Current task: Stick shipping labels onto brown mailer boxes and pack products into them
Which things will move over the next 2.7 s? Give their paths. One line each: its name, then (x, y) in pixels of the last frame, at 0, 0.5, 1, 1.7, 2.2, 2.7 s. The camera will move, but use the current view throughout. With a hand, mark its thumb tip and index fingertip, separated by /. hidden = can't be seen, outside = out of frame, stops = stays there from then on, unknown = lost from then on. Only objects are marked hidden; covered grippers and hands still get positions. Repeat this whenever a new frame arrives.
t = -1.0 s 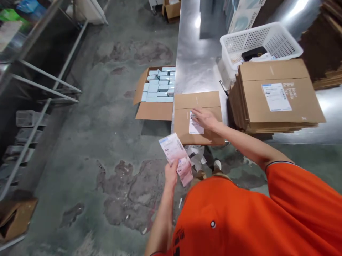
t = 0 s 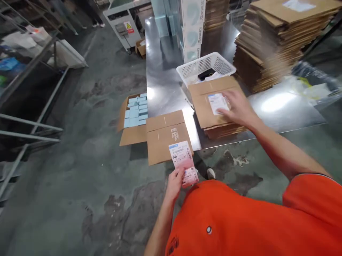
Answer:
strip of shipping labels: (183, 164) (174, 168) (163, 181) (151, 167) (185, 157) (172, 168)
flat brown mailer box: (168, 136) (168, 136) (168, 136) (173, 130) (222, 94) (222, 94)
left hand: (185, 167)/(186, 173) (169, 160)/(168, 164) (164, 181)/(165, 184) (158, 170)/(158, 169) (185, 165)/(184, 170) (167, 159)/(165, 167)
right hand: (217, 112)/(218, 97) (171, 158)/(174, 158) (166, 136)/(164, 126) (196, 131)/(197, 123) (197, 131)/(193, 120) (168, 155)/(172, 155)

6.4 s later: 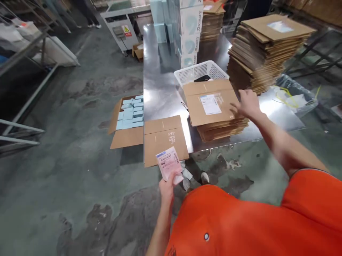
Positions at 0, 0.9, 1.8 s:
strip of shipping labels: (169, 166) hidden (164, 170)
right hand: (228, 99)/(234, 91) (168, 138)/(168, 135) (185, 143)/(186, 138)

